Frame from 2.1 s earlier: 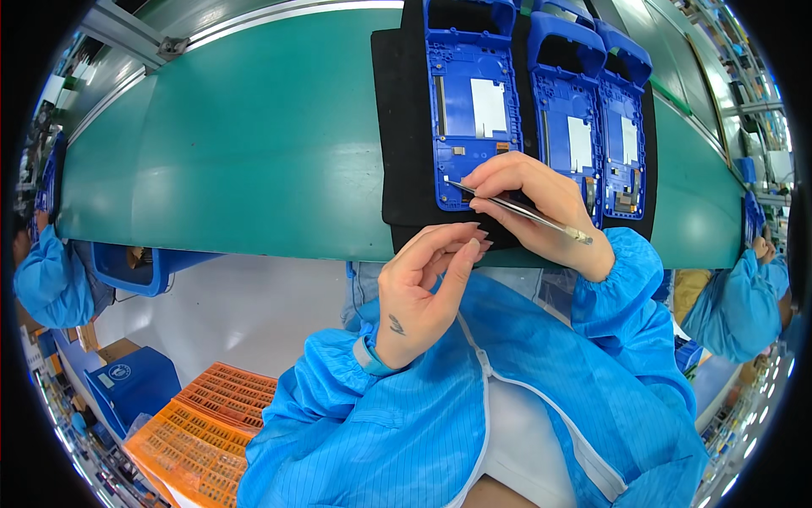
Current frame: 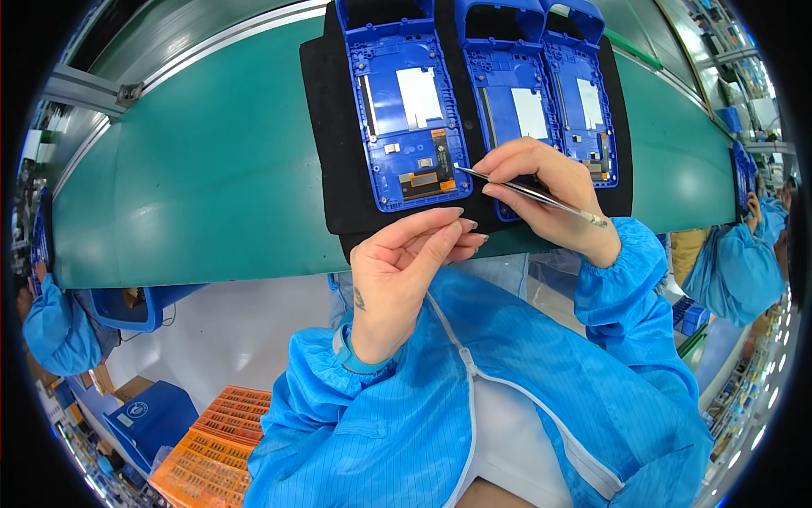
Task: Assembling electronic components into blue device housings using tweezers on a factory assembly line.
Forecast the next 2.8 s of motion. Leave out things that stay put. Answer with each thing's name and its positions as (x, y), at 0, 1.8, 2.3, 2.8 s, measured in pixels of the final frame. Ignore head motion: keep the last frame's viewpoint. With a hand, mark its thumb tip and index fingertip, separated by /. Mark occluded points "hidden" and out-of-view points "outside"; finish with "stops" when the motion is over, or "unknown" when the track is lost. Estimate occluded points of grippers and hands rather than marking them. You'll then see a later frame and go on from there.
metal tweezers: (533, 194) (568, 221) stops
right hand: (491, 196)/(496, 180) (530, 225)/(539, 210) stops

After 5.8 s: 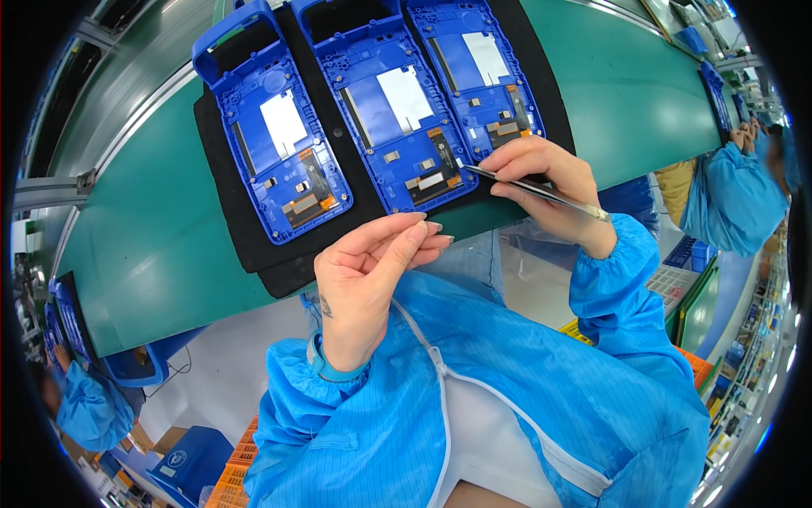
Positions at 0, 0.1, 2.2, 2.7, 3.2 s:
metal tweezers: (537, 190) (536, 189) (545, 154) stops
right hand: (496, 193)/(502, 178) (496, 193)/(502, 178) (507, 156)/(515, 142) stops

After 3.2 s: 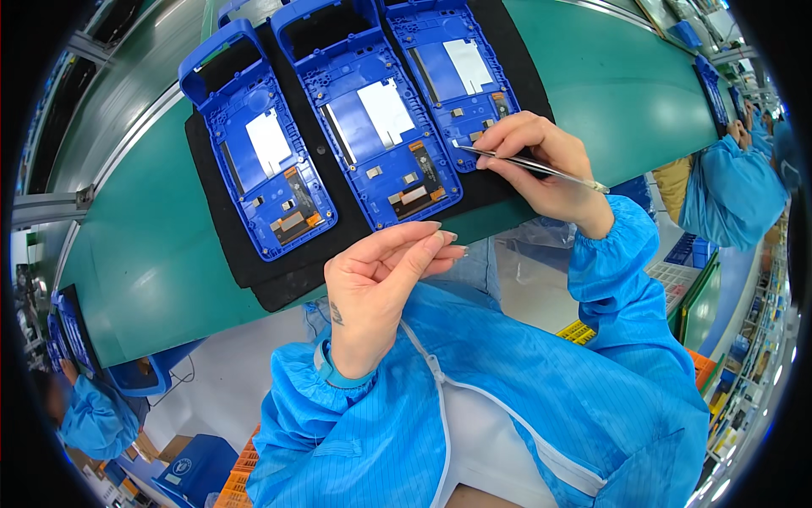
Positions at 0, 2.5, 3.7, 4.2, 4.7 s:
metal tweezers: (533, 166) (575, 165) (564, 82) (648, 105) hidden
black mat with three blue housings: (370, 126) (370, 126) (365, 117) (468, 81) (550, 80)
left hand: (429, 241)/(435, 221) (461, 219)/(467, 200) (212, 236)/(222, 217) (265, 159)/(290, 147) (373, 137)/(392, 139)
right hand: (495, 165)/(500, 154) (542, 152)/(549, 142) (538, 94)/(531, 92) (631, 110)/(618, 95) (628, 125)/(632, 124)

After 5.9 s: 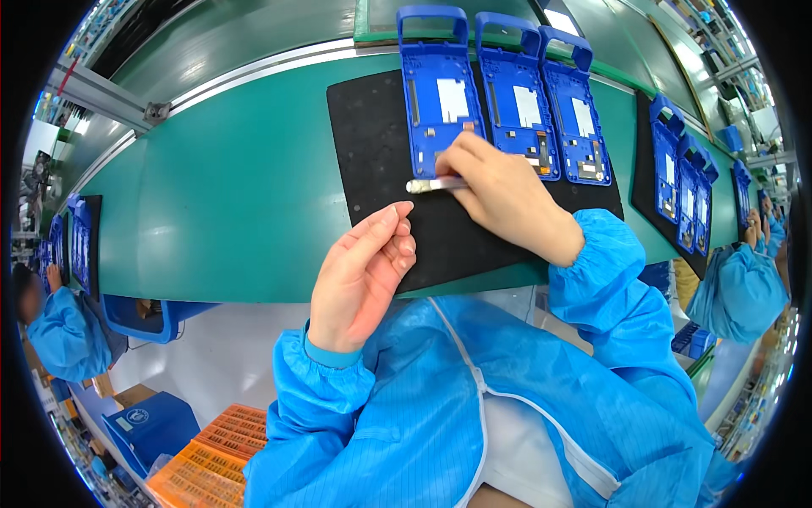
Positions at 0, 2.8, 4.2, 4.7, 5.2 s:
metal tweezers: (438, 184) hidden (546, 219) stops
blue device housing: (443, 105) (443, 145) stops

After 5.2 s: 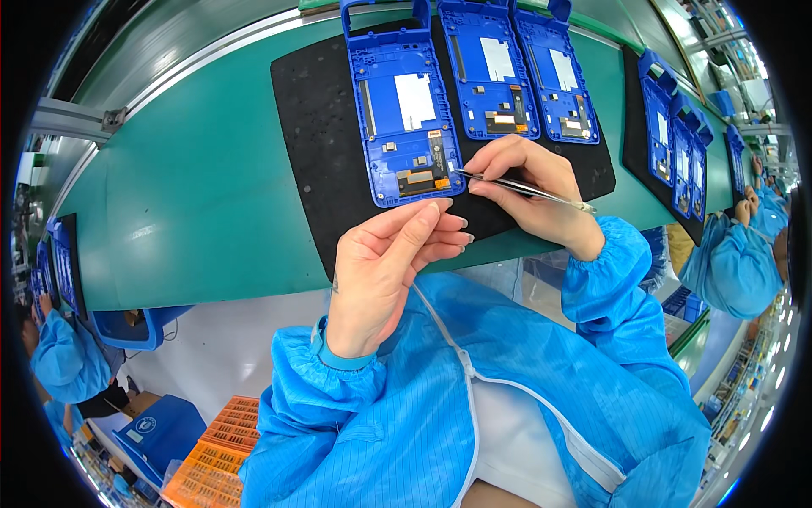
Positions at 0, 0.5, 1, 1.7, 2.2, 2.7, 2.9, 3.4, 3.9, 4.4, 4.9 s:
metal tweezers: (527, 190) (544, 218) (538, 133) (538, 133) (550, 133) (588, 151) (586, 140) (581, 145) (583, 144) (583, 142) (607, 196)
left hand: (424, 211)/(446, 198) (443, 204)/(456, 183) unknown
right hand: (479, 192)/(490, 179) (492, 224)/(510, 209) (495, 136)/(508, 126) (496, 135)/(508, 126) (503, 136)/(516, 125) (548, 147)/(561, 140) (547, 136)/(559, 127) (546, 140)/(558, 134) (545, 139)/(558, 131) (546, 137)/(555, 130) (564, 208)/(581, 194)

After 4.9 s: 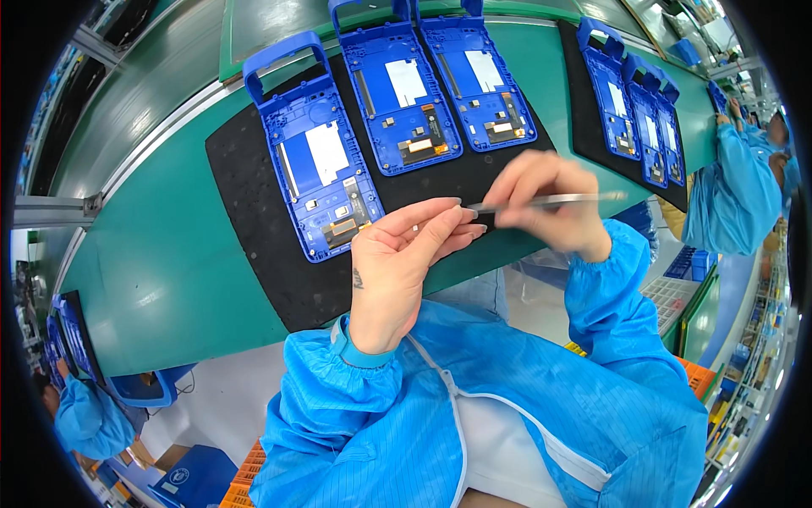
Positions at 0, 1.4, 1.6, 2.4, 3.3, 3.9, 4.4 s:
metal tweezers: (546, 201) (538, 144) (535, 140) (528, 141) (571, 140) stops
left hand: (447, 215)/(456, 196) (450, 214)/(463, 200) (447, 213)/(460, 200) (446, 206)/(456, 191) (466, 204)/(470, 189) unknown
right hand: (499, 223)/(514, 206) (500, 146)/(507, 137) (496, 143)/(503, 133) (492, 145)/(499, 134) (539, 136)/(548, 131) stops

